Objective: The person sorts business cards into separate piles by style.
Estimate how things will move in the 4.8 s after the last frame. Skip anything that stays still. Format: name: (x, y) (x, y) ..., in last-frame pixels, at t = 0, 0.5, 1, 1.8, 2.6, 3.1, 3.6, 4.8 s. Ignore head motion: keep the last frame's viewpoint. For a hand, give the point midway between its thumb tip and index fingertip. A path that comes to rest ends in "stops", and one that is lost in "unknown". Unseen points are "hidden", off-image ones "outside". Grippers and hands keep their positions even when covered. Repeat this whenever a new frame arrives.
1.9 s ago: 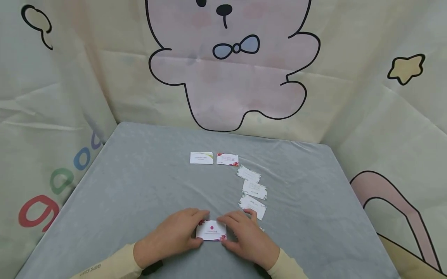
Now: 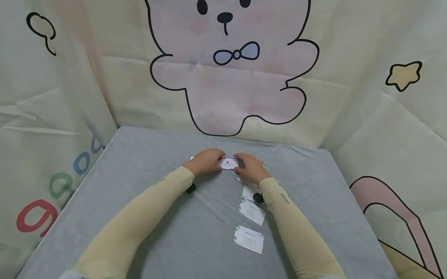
white business card with green leaves: (249, 178) (249, 178) (249, 178) (255, 177) (255, 169) stops
left hand: (226, 162) (228, 163) (247, 173) (251, 175) (252, 166) (251, 165) (254, 182) (252, 187)
right hand: (237, 163) (239, 163) (259, 174) (262, 179) (263, 171) (263, 170) (265, 185) (264, 193)

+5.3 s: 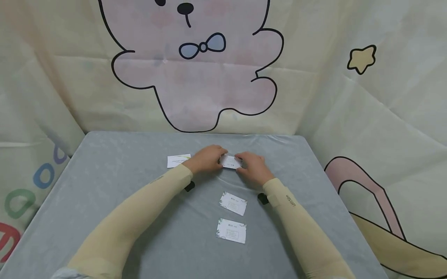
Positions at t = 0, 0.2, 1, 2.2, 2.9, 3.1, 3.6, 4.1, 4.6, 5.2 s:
white business card with green leaves: (233, 204) (233, 204) (233, 204) (233, 203) (232, 193) (232, 181) (231, 161) stops
left hand: (228, 160) (226, 158) (227, 159) (230, 201) (229, 190) (229, 178) (228, 158) (228, 158) (229, 158) (227, 165)
right hand: (239, 164) (238, 161) (239, 162) (239, 210) (240, 197) (240, 183) (239, 161) (238, 160) (240, 160) (241, 163)

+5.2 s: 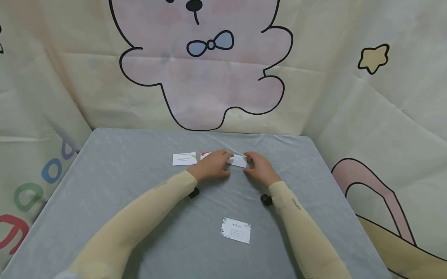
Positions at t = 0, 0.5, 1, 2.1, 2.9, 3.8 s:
white business card with green leaves: (236, 230) (236, 230) (237, 230) (236, 223) (236, 163) (237, 160)
left hand: (233, 165) (229, 212) (231, 225) (231, 220) (234, 161) (234, 157)
right hand: (247, 162) (248, 216) (245, 233) (244, 227) (245, 164) (245, 160)

